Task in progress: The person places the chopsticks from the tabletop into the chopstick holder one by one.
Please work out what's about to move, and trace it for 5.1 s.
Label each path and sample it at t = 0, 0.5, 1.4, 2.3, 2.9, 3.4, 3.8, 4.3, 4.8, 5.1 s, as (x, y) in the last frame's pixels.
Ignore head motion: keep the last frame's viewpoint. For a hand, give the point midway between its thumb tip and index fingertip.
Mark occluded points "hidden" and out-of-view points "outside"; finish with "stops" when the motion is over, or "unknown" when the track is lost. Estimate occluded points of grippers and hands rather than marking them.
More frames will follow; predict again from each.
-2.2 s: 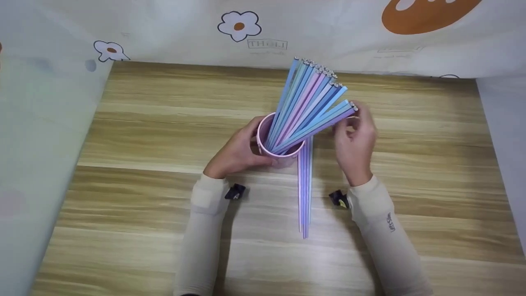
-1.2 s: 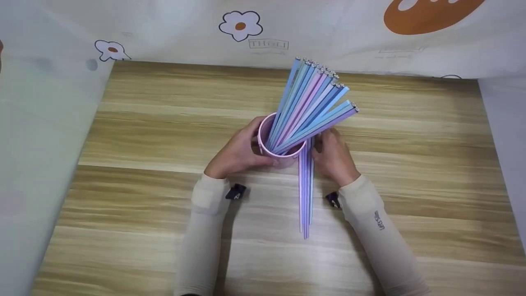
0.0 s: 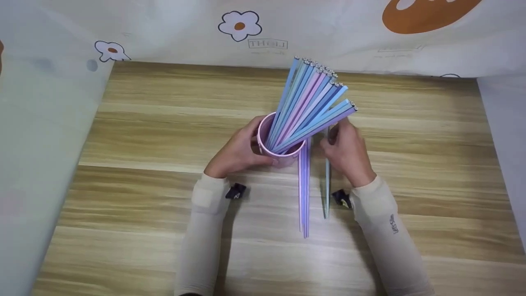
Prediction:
mint green chopstick: (328, 167) (358, 139) (367, 122) (315, 128) stops
purple chopstick: (307, 182) (307, 182) (307, 182) (307, 182) (307, 182) (307, 182) (307, 182) (310, 182) (314, 183) (327, 168)
right hand: (325, 134) (380, 103) (411, 109) (334, 117) (349, 113) (326, 122) (310, 140) (308, 144) (311, 147) (334, 125)

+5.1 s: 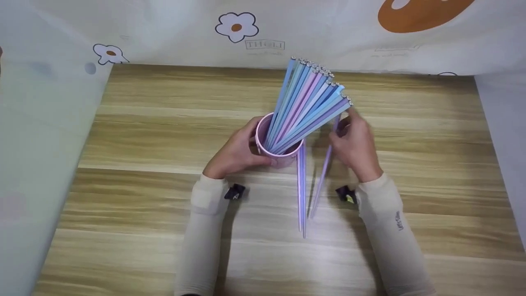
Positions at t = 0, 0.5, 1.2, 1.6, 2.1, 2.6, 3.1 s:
purple chopstick: (325, 167) (361, 126) (347, 120) (320, 127) (316, 129) (321, 133) (321, 133)
right hand: (331, 124) (395, 97) (391, 106) (345, 112) (348, 113) (365, 112) (308, 132)

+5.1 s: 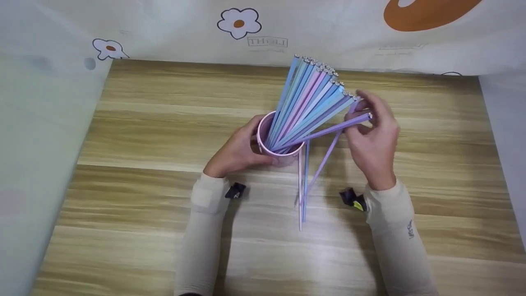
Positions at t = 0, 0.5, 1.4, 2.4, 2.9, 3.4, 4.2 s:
purple chopstick: (329, 154) (362, 130) (339, 129) (319, 130) (320, 141) stops
right hand: (349, 108) (417, 98) (381, 113) (353, 110) (349, 106) (305, 131) (305, 147)

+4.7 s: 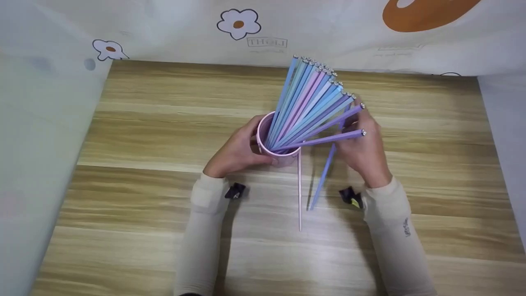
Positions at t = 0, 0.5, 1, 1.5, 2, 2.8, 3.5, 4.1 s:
blue chopstick: (330, 158) (352, 141) (379, 121) (354, 125) (327, 128) (315, 132) (319, 142) (319, 142)
right hand: (337, 119) (380, 103) (434, 102) (397, 109) (353, 111) (335, 117) (385, 109) (304, 131)

